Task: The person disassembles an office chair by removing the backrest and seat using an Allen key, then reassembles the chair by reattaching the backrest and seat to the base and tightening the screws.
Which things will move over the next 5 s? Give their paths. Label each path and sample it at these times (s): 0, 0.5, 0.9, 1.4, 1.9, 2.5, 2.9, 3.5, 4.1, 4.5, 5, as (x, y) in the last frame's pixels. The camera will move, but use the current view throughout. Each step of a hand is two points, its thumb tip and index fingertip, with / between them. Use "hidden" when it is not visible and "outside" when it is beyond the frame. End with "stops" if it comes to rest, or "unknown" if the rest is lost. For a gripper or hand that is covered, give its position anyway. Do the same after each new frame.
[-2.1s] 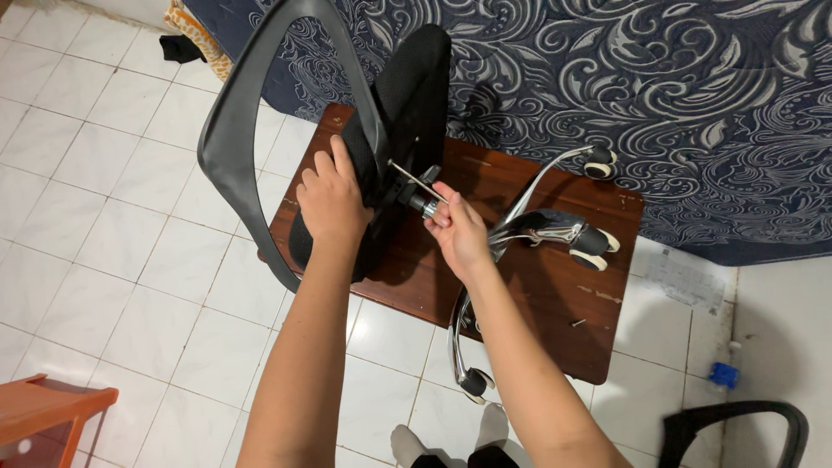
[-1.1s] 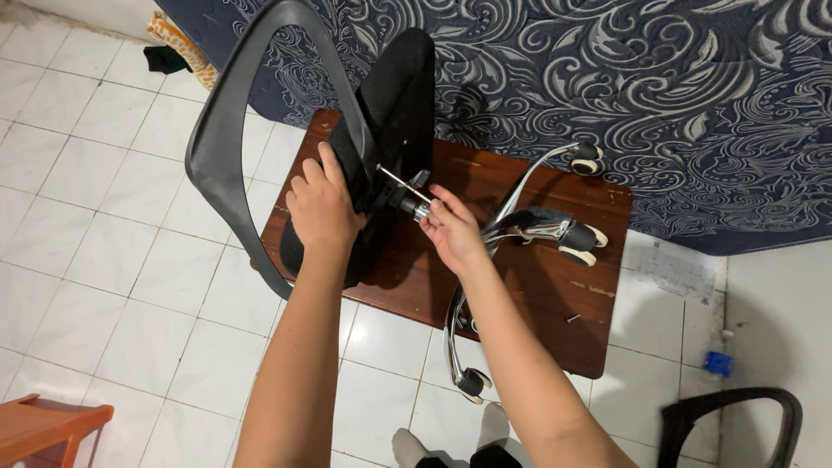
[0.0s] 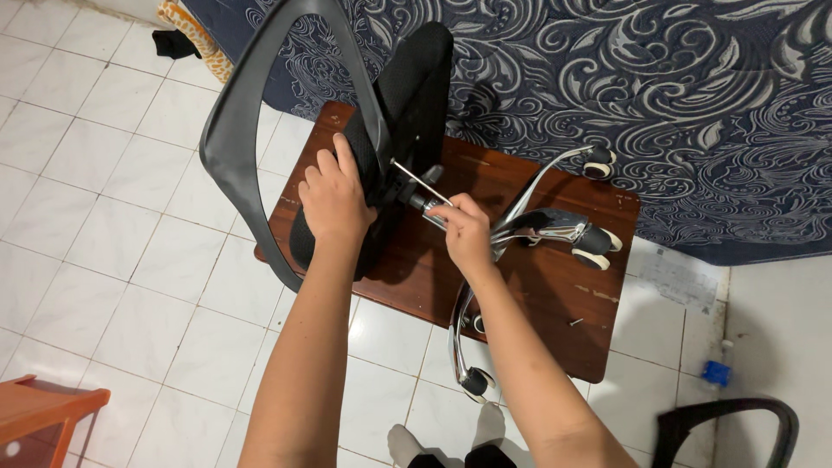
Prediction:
right hand: (448, 214)/(432, 209) (452, 206)/(439, 194) (443, 208)/(442, 197) (443, 203)/(434, 202) (457, 198)/(444, 207) (454, 195)/(444, 203) (442, 211)/(440, 194) (443, 216)/(438, 204) (456, 205)/(448, 197) stops

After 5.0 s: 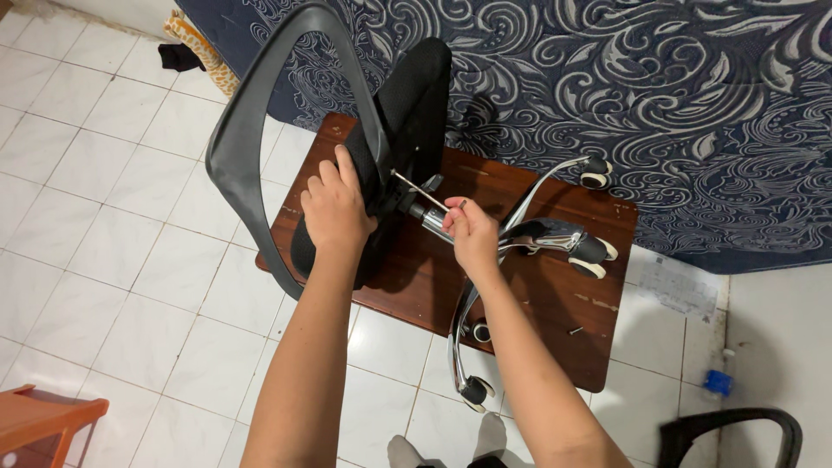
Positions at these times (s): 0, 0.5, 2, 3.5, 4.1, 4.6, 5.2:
right hand: (454, 207)/(446, 203) (451, 217)/(442, 201) (456, 209)/(446, 210) (453, 214)/(444, 217) (456, 208)/(443, 209) (453, 218)/(438, 199) (449, 218)/(435, 219)

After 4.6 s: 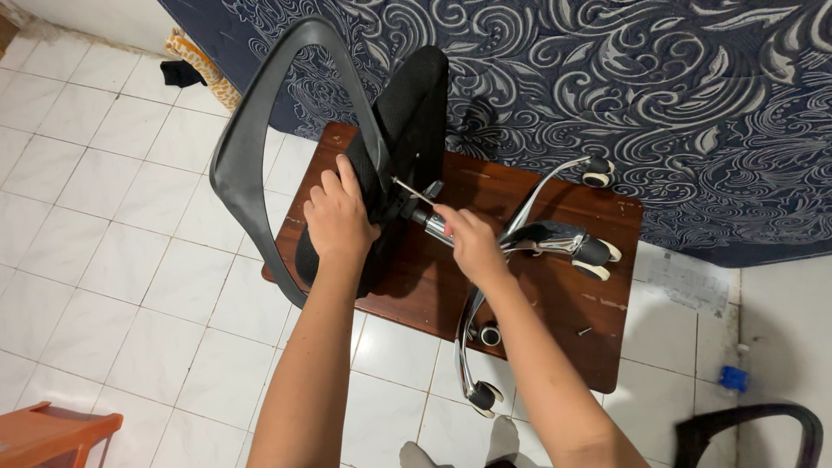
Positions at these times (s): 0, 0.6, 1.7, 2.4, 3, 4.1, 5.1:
silver Allen key: (420, 196) (427, 201) (424, 199) (425, 200) (426, 199) (433, 243) (416, 197)
right hand: (454, 223)/(438, 206) (450, 223)/(436, 225) (457, 209)/(441, 215) (453, 214)/(446, 208) (450, 222)/(446, 203) (448, 217)/(442, 211) (401, 178)/(407, 184)

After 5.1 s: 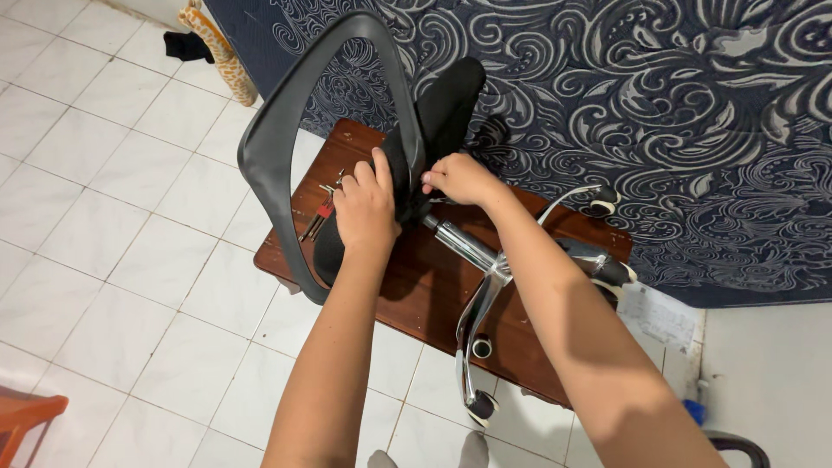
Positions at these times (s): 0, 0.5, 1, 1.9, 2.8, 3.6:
silver Allen key: (435, 199) (435, 202) (464, 200) (452, 240) (431, 196) (438, 196)
left hand: (382, 218)/(373, 150) (383, 221)/(375, 150) (384, 223)/(374, 149) (380, 197)/(392, 158) (376, 195)/(404, 157) (380, 195)/(404, 157)
right hand: (425, 179)/(429, 186) (425, 181)/(427, 183) (484, 178)/(483, 173) (472, 255)/(464, 251) (447, 211)/(441, 210) (476, 217)/(447, 208)

